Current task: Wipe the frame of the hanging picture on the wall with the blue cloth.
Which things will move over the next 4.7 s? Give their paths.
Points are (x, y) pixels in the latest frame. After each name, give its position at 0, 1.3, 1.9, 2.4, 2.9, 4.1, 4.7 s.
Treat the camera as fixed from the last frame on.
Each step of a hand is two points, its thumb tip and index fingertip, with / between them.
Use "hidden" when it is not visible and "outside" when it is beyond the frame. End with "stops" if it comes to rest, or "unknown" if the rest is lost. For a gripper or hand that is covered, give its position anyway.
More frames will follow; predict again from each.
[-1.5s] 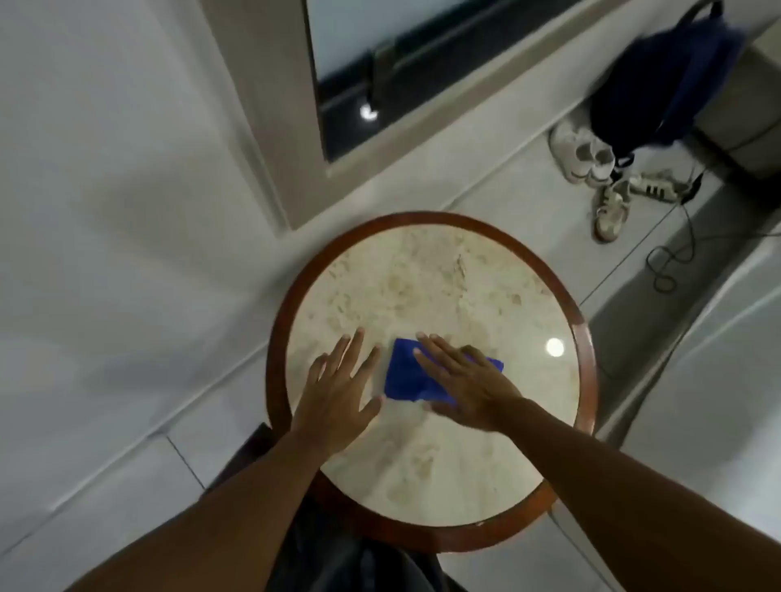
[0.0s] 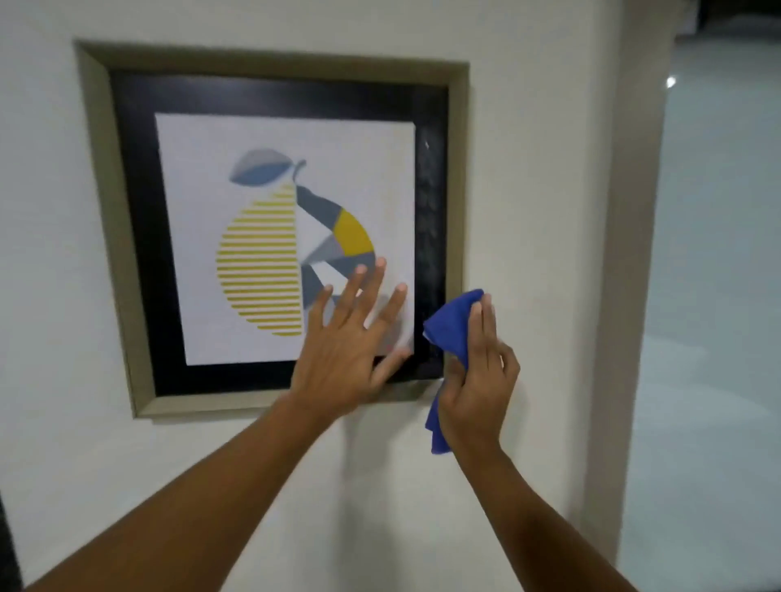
blue cloth: (451, 354) (428, 315) (427, 310) (435, 171) (419, 331) (427, 258) (415, 357)
left hand: (400, 335)/(387, 276) (347, 296)/(335, 240) (346, 303)/(341, 250) (343, 304)/(338, 247) (342, 304)/(339, 248) stops
right hand: (456, 342)/(477, 302) (373, 290)/(420, 252) (375, 285)/(425, 243) (389, 134)/(418, 98) (385, 314)/(417, 274) (397, 225)/(417, 186) (393, 339)/(419, 304)

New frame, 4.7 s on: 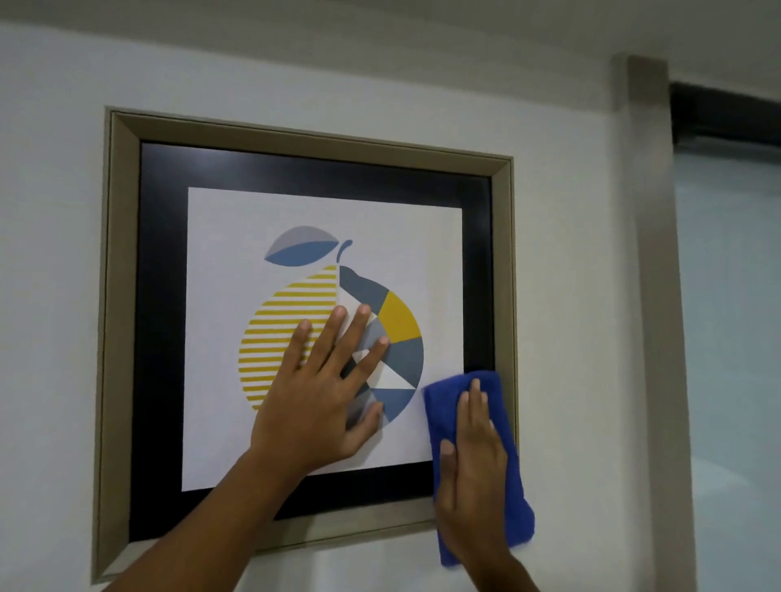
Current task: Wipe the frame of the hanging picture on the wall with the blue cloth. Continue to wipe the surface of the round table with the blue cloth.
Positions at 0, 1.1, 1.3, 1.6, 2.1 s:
blue cloth: (480, 464) (498, 456) (543, 512) outside outside
left hand: (375, 397)/(377, 333) (416, 446)/(415, 375) (497, 503)/(491, 424) outside outside
right hand: (446, 440)/(479, 397) (468, 450)/(479, 395) (512, 509)/(524, 447) outside outside

